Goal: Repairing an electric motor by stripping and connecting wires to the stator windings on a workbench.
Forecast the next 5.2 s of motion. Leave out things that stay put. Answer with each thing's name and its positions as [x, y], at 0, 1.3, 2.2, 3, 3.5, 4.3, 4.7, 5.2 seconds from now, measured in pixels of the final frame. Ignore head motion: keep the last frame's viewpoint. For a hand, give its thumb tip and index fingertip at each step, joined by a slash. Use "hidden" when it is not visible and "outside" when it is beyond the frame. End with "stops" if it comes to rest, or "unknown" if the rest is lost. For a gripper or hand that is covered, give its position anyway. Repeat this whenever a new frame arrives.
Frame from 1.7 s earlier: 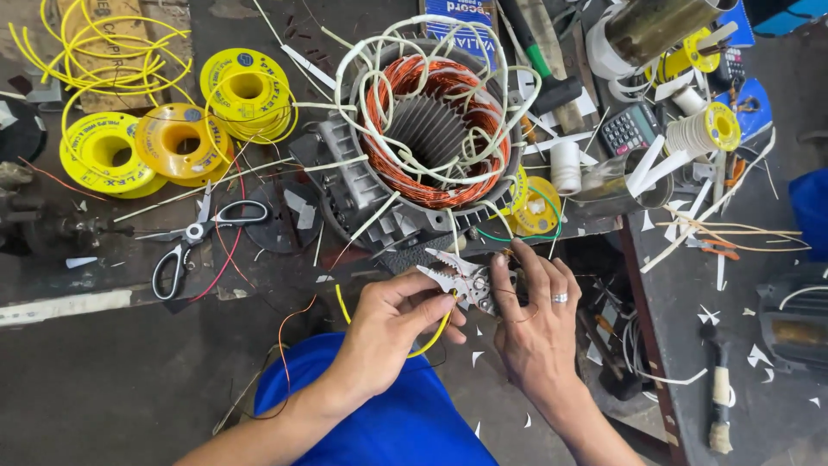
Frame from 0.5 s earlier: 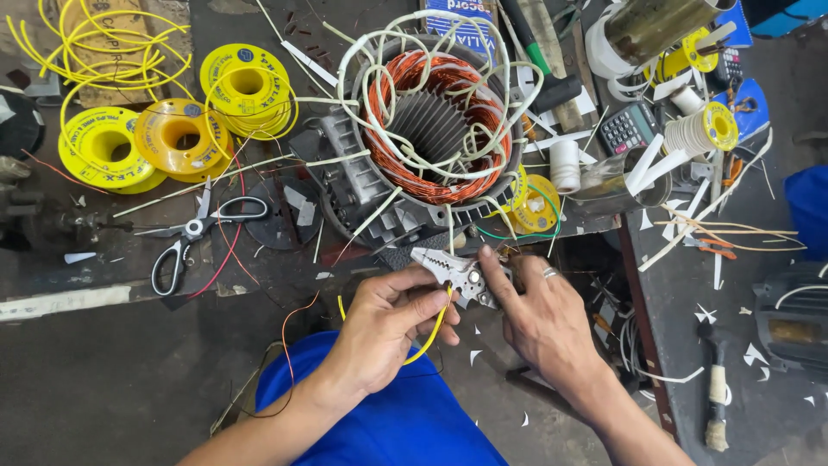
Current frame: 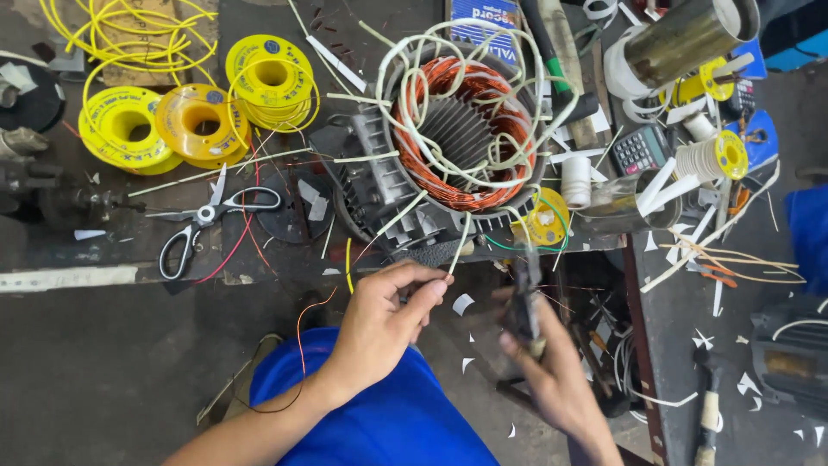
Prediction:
metal wire stripper pliers: [525, 308] [473, 332] [469, 328] [536, 188] [544, 199] stops
short yellow wire piece: [349, 274] [344, 273] [344, 265] [427, 325] [465, 332] [474, 348] [544, 342] [538, 307]
left hand: [443, 284]/[453, 280] [439, 278]/[449, 283] [440, 280]/[450, 287] [474, 280]/[474, 271] [501, 289]/[519, 280] [520, 275]/[508, 273] [524, 266]/[513, 266] [529, 271]/[518, 273]
right hand: [501, 335]/[496, 299] [458, 364]/[448, 329] [455, 359]/[444, 340] [523, 212]/[544, 179] [606, 252]/[603, 245] [527, 308]/[528, 309] [483, 305]/[490, 282] [527, 280]/[519, 256]

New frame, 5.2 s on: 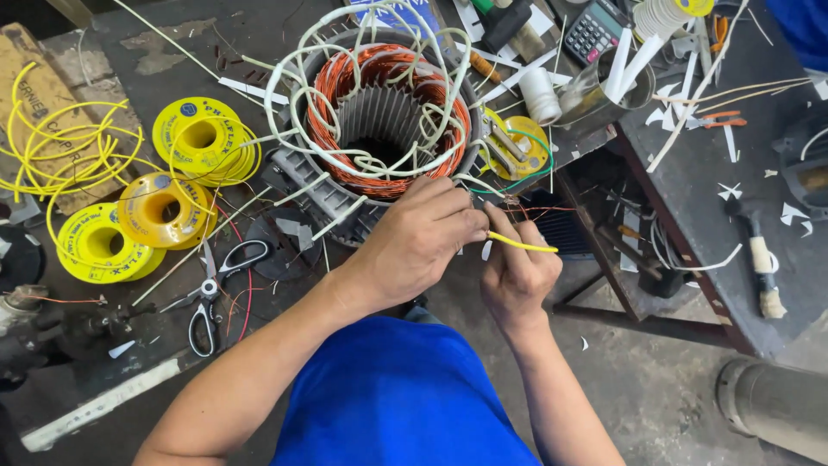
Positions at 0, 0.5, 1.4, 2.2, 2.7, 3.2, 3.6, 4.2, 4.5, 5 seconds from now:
metal wire stripper pliers: [494, 140] [494, 140] [494, 140] [494, 140] [494, 140] [489, 126] [623, 79] [543, 269] [521, 275] [505, 268]
short yellow wire piece: [530, 247] [536, 252] [482, 275] [488, 293] [478, 299] [478, 299] [471, 310] [507, 313] [499, 315] [497, 314]
left hand: [490, 232]/[484, 235] [485, 234]/[478, 242] [465, 250]/[455, 255] [466, 252]/[470, 245] unknown
right hand: [506, 230]/[489, 210] [496, 207]/[509, 162] [476, 245]/[481, 245] [520, 317]/[507, 259] [519, 163]/[526, 137] [487, 150]/[491, 113] [587, 136]/[587, 98] [571, 276]/[544, 223] [549, 261]/[519, 222] [543, 263]/[509, 219]

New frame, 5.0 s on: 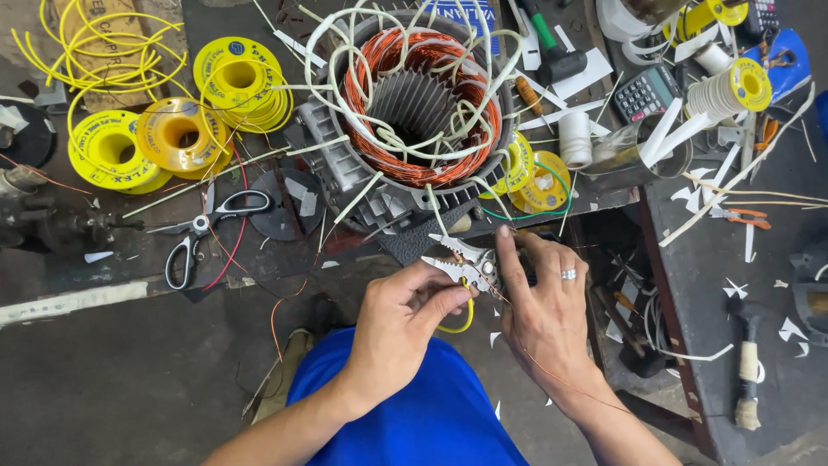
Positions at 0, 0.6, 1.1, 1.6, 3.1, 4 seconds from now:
metal wire stripper pliers: [481, 269] [481, 273] [451, 284] [421, 283] [362, 286] [360, 297]
short yellow wire piece: [464, 325] [465, 323] [468, 353] [438, 333] [362, 252] [358, 270]
left hand: [469, 292]/[469, 287] [470, 289]/[466, 288] [457, 297]/[457, 282] [454, 299]/[444, 274] [347, 262]/[362, 254] [356, 267]/[365, 263]
right hand: [524, 288]/[504, 232] [520, 290]/[501, 231] [467, 297]/[488, 243] [459, 301]/[471, 243] [382, 303]/[372, 282] [406, 323]/[389, 296]

